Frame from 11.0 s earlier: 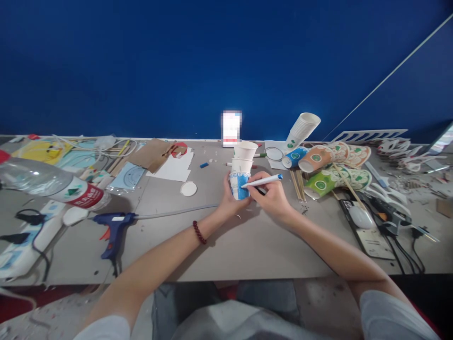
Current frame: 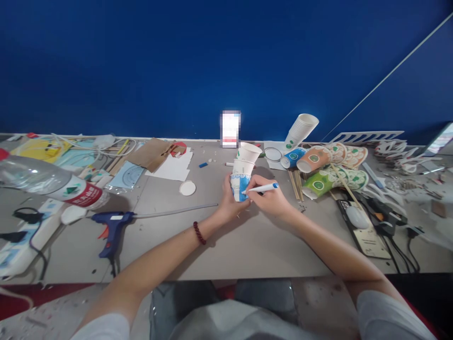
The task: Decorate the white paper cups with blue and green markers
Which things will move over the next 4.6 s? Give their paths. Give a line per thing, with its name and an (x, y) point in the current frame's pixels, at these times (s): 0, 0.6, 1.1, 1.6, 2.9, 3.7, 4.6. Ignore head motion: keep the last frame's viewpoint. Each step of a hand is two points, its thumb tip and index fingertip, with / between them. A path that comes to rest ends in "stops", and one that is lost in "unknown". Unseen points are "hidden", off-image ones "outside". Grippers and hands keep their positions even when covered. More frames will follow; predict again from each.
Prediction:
white marker with blue end: (262, 189) (268, 179) (270, 179) (268, 179) (264, 185) (263, 183) (263, 181)
right hand: (248, 193)/(252, 195) (249, 181)/(254, 182) (250, 179)/(256, 180) (249, 180)/(255, 181) (247, 186)/(251, 189) stops

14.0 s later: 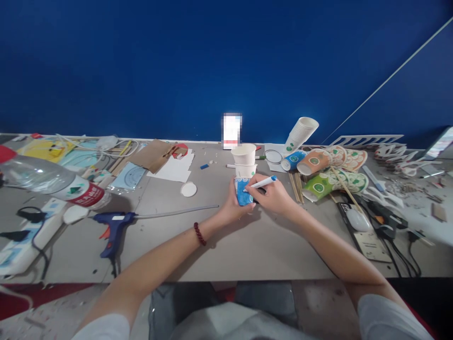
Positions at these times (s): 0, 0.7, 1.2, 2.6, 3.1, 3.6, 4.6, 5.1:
white marker with blue end: (261, 183) (262, 183) (261, 184) (260, 185) (260, 184) (259, 185) (259, 186) (269, 175)
right hand: (247, 186)/(250, 190) (248, 188)/(253, 192) (246, 191)/(251, 194) (246, 195)/(252, 199) (247, 194)/(250, 198) (246, 194)/(251, 200) (246, 195)/(251, 200) (250, 180)/(253, 182)

